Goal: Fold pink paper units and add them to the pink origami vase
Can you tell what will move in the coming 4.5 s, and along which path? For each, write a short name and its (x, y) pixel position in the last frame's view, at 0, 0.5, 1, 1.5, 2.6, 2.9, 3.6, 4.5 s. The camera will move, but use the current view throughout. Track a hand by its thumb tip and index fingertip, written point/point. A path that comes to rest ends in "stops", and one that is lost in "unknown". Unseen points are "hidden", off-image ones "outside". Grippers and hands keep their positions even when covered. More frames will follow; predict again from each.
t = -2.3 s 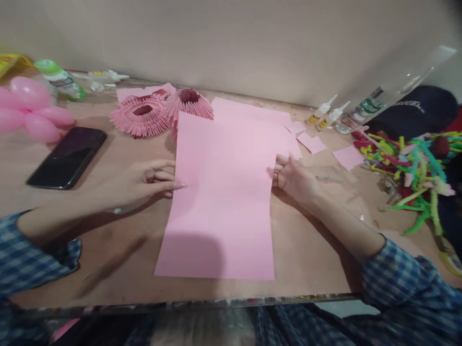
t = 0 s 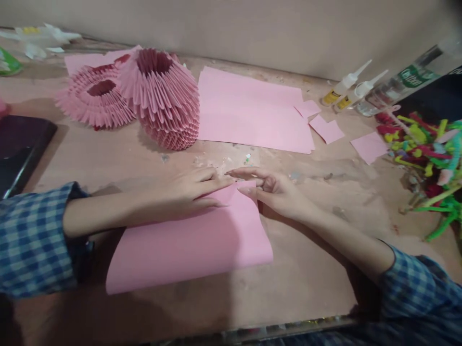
pink paper sheet: (195, 240) (195, 239) (198, 235) (200, 233) stops
right hand: (237, 191)/(226, 174) (237, 194)/(228, 176) (237, 193)/(229, 177) (237, 192)/(228, 177) (240, 191)/(228, 178) (240, 193)/(230, 178) (240, 190)/(232, 182) (240, 192)/(234, 177)

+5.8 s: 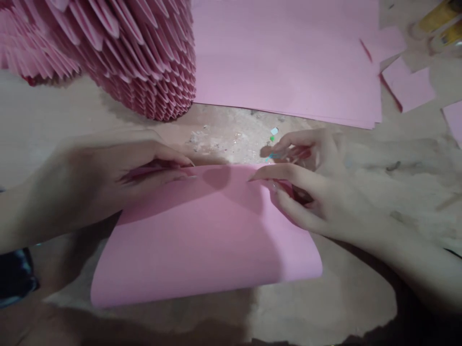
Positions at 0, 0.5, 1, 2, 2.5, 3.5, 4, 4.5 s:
pink paper sheet: (209, 231) (205, 230) (202, 223) (205, 215) (210, 223) (215, 220) (219, 241) hidden
right hand: (274, 185)/(251, 181) (273, 196)/(225, 194) (261, 199)/(224, 195) (228, 193)/(201, 174) (217, 205)/(188, 168) (227, 207)/(224, 195) unknown

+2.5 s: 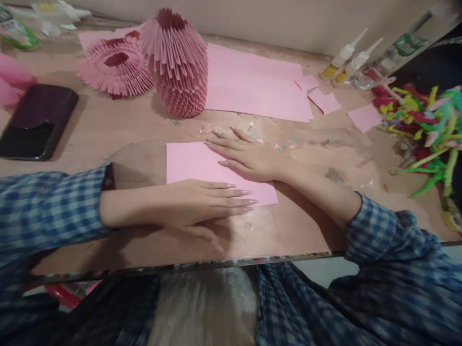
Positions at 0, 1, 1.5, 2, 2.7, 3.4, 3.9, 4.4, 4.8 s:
pink paper sheet: (217, 173) (219, 173) (226, 149) (228, 52) (197, 64) (126, 15) (197, 49) (227, 12) outside
left hand: (220, 246)/(256, 206) (210, 204)/(211, 197) (197, 143)/(206, 159) outside/(228, 11) unknown
right hand: (220, 164)/(201, 145) (228, 158)/(225, 161) (234, 155)/(234, 161) outside/(240, 15) (242, 4)/(239, 38) outside/(316, 1) outside/(228, 18) outside outside/(293, 27)

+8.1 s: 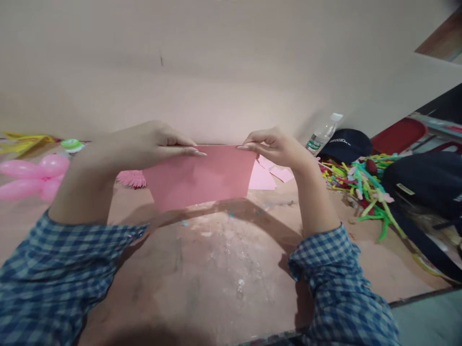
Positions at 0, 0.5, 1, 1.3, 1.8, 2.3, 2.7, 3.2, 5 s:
pink paper sheet: (202, 176) (197, 190) (220, 162) (220, 167) (202, 168) (225, 160) (225, 164) (196, 163) (202, 178)
right hand: (237, 148)/(242, 157) (218, 157)/(219, 165) (257, 136)/(255, 144) (257, 140)/(257, 150) (234, 150)/(239, 156) (244, 127)/(252, 142) (243, 128)/(245, 144) (227, 168)/(217, 159) (228, 148)/(225, 152)

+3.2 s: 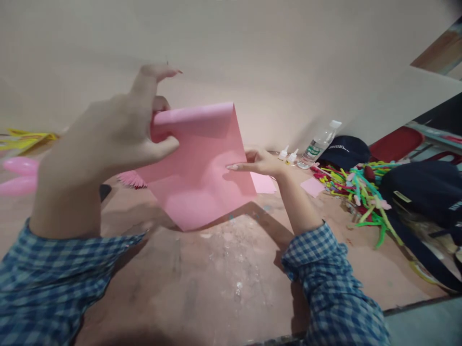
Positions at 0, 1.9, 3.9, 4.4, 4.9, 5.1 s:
pink paper sheet: (199, 165) (203, 180) (183, 173) (219, 157) (221, 158) (226, 166)
left hand: (174, 135)/(174, 73) (210, 148)/(210, 155) (193, 140)/(190, 151) (197, 127)/(195, 135) (205, 124)/(202, 123) (208, 134)/(207, 142)
right hand: (228, 171)/(218, 162) (230, 152)/(227, 155) (246, 145)/(240, 149) (261, 128)/(259, 145) (261, 129)/(260, 144) (261, 128)/(263, 145)

